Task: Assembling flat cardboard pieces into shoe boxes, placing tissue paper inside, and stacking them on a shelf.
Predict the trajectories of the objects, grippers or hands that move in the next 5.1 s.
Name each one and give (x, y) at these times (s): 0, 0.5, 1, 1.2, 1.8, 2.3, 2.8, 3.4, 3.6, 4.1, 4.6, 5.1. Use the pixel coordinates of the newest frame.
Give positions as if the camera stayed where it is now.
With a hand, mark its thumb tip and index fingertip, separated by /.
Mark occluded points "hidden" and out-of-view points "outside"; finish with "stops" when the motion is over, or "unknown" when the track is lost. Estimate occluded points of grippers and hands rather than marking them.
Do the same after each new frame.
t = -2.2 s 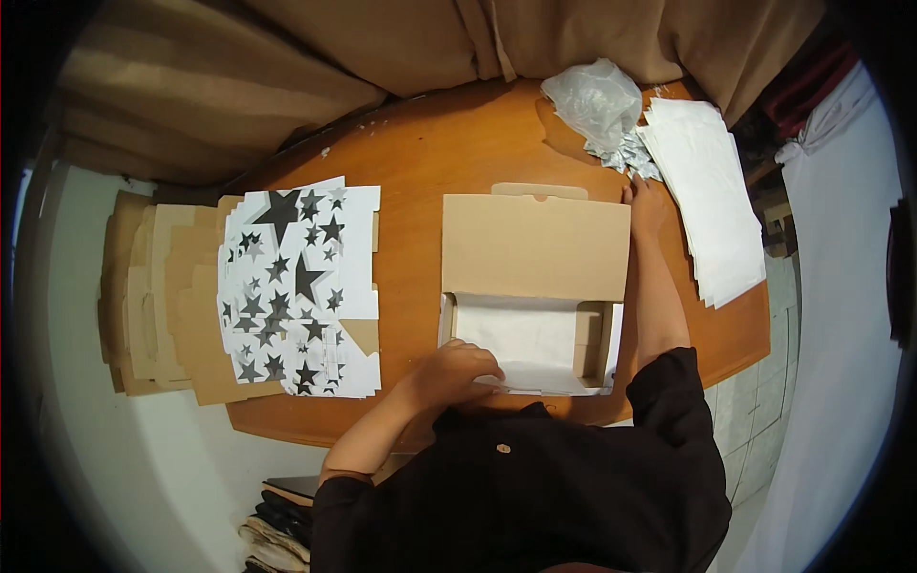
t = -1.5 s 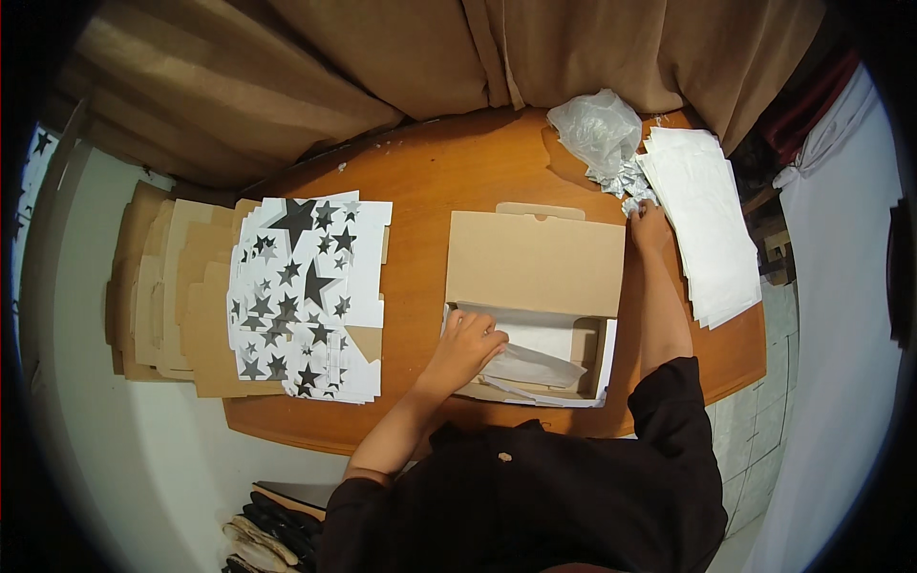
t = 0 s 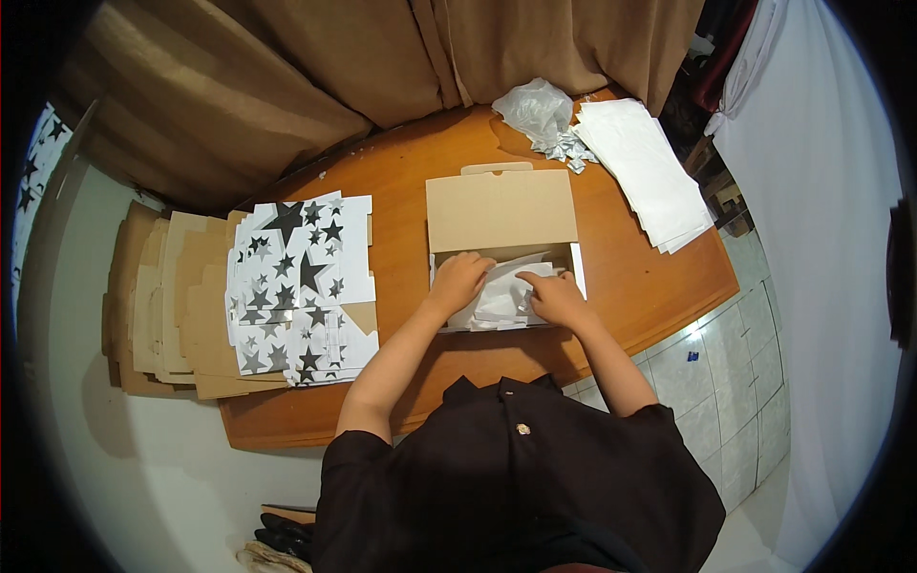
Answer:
star-patterned shoe box: (504, 258) (504, 258) (499, 261) (504, 262) (510, 288) (507, 281) stops
small silica gel packet: (530, 292) (514, 290) (497, 288) (497, 288) (497, 288) hidden hidden hidden hidden hidden hidden hidden
left hand: (485, 275)/(491, 269) (484, 307)/(485, 304) (461, 295)/(459, 286) (457, 324)/(452, 307) (464, 328)/(458, 314) (475, 338)/(473, 327) (494, 340)/(493, 322) (493, 331)/(490, 308) (492, 329)/(491, 309) (498, 328)/(496, 315) (496, 321)/(497, 308) (494, 323)/(498, 307)
right hand: (533, 297)/(521, 282) (549, 279)/(542, 261) (541, 253)/(552, 228) (566, 216)/(584, 206) (556, 276)/(589, 251) (550, 315)/(578, 294) (551, 317)/(576, 301) (542, 322)/(549, 311) (520, 327)/(522, 317) (522, 329)/(520, 323) (526, 320)/(526, 314) (543, 259)/(549, 238)

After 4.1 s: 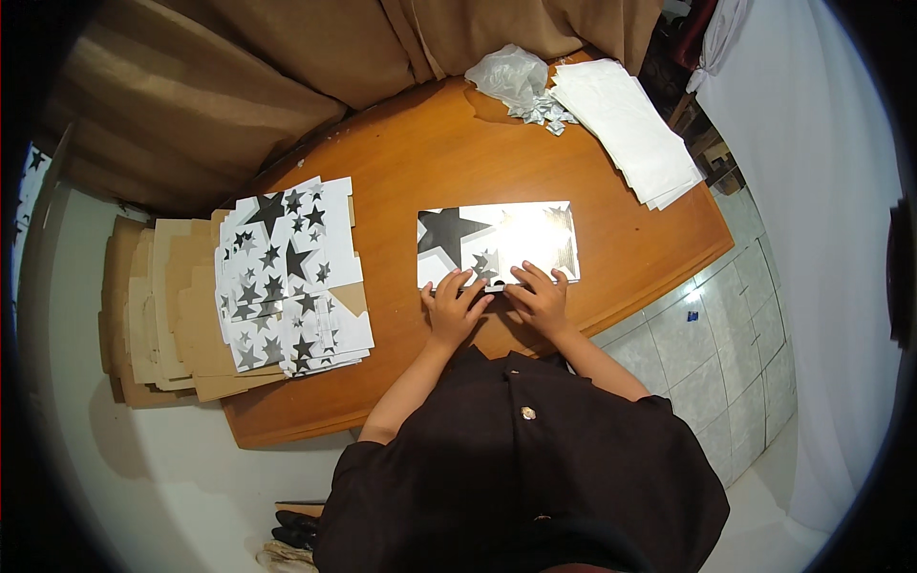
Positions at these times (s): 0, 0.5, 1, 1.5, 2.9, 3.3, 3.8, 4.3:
star-patterned shoe box: (497, 245) (497, 244) (492, 247) (478, 266) (418, 488) (566, 496) hidden hidden
left hand: (488, 297)/(484, 283) (485, 290)/(485, 277) (483, 292)/(486, 276) (440, 284)/(438, 268) (538, 465)/(497, 507) (567, 401)/(623, 478) unknown
right hand: (512, 296)/(509, 289) (515, 286)/(514, 279) (527, 223)/(532, 201) (543, 297)/(543, 281) (486, 392)/(431, 374) (503, 413)/(464, 388) unknown

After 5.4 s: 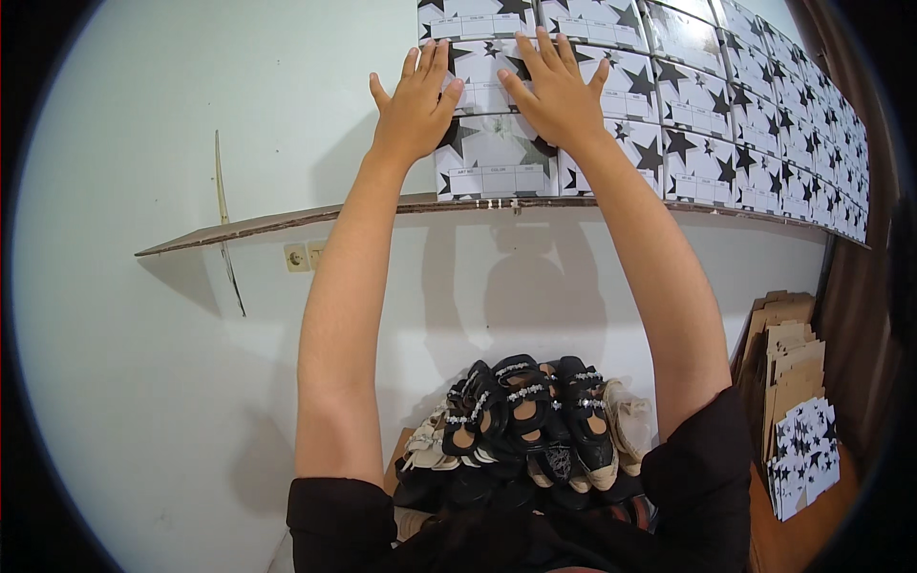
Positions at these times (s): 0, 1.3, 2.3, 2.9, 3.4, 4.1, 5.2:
star-patterned shoe box: (805, 454) (805, 454) (805, 454) (805, 454) (817, 450) (822, 481) (785, 530)
left hand: (460, 87)/(440, 48) (526, 503)/(546, 484) (735, 563)/(754, 543) (766, 531)/(782, 518) (813, 485)/(814, 482) (828, 401)/(829, 405) (804, 454)/(807, 467)
right hand: (505, 79)/(526, 41) (626, 485)/(654, 456) outside/(763, 571) (767, 551)/(784, 545) (782, 545)/(799, 540) unknown

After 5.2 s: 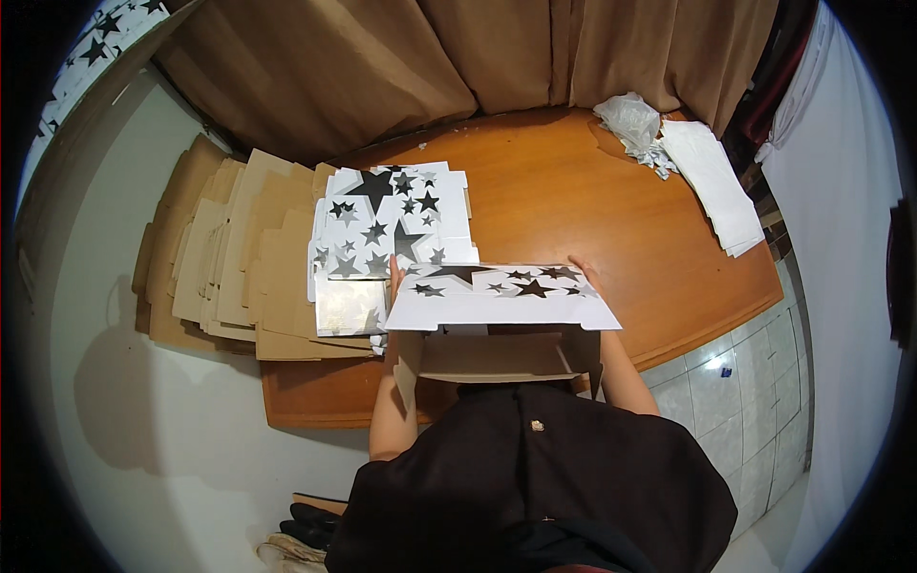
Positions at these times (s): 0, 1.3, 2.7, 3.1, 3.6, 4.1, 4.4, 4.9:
star-patterned shoe box: (499, 315) (541, 290) (553, 315) (556, 316) (557, 313) (557, 321) (559, 318) (555, 312)
left hand: (392, 267)/(417, 259) (449, 270)/(464, 260) (516, 340)/(505, 329) (522, 342)/(504, 336) (471, 322)/(463, 298) (501, 306)/(468, 268) (518, 325)/(478, 267) (490, 304)/(473, 282)
right hand: (583, 265)/(571, 258) (630, 286)/(630, 270) (622, 335)/(623, 328) (646, 317)/(622, 307) (610, 343)/(609, 328) (609, 346)/(605, 357) (622, 339)/(612, 340) (610, 336)/(611, 325)

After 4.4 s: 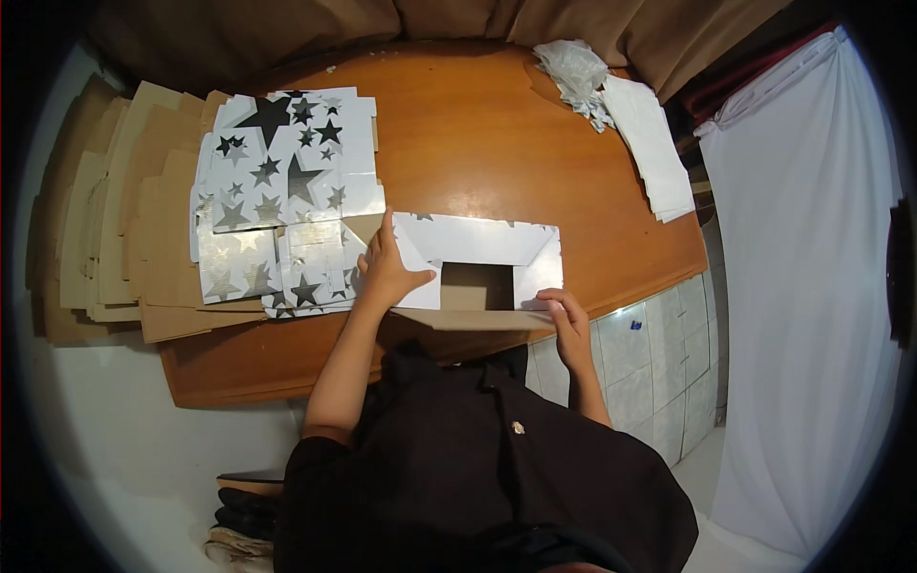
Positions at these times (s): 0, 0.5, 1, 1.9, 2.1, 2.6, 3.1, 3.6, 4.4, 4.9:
star-patterned shoe box: (477, 272) (490, 269) (495, 266) (491, 254) (495, 246) (560, 202) (592, 235) (570, 216) (559, 223) (548, 219)
left hand: (431, 279)/(387, 211) (400, 257)/(381, 230) (442, 314)/(436, 280) (373, 286)/(354, 275) (392, 275)/(382, 263) (538, 261)/(564, 244) (521, 290)/(546, 289) (501, 286)/(514, 267) (495, 297)/(492, 280) (495, 279)/(492, 266)
right hand: (552, 304)/(539, 302) (537, 298)/(538, 286) (504, 308)/(511, 288) (508, 289)/(518, 267) (519, 278)/(524, 255) (580, 241)/(556, 220) (616, 232)/(635, 194) (621, 174)/(629, 174) (579, 295)/(586, 277) (554, 283)/(555, 273)

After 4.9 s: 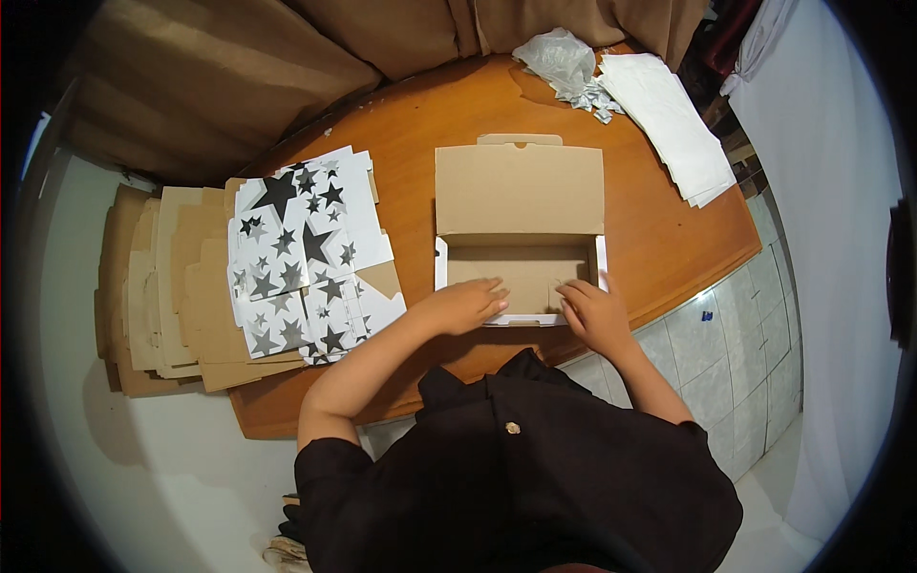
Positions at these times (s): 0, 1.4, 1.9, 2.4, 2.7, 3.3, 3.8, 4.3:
star-patterned shoe box: (520, 246) (494, 213) (510, 188) stops
white tissue paper sheet: (669, 125) (669, 125) (669, 125) (674, 121) (663, 155) (624, 183) (514, 151) (516, 191)
left hand: (501, 307)/(503, 293) (434, 255)/(429, 233) (450, 227)/(447, 214) (467, 238)/(466, 227) (526, 223)/(523, 202) (588, 154)/(581, 148) (447, 119)/(444, 120) (473, 177)/(450, 178)
right hand: (563, 304)/(564, 293) (578, 229)/(586, 230) (676, 190)/(685, 187) (673, 187)/(677, 189) (661, 170)/(663, 168) (770, 193)/(734, 146) (608, 224)/(599, 224) (585, 237)/(597, 242)

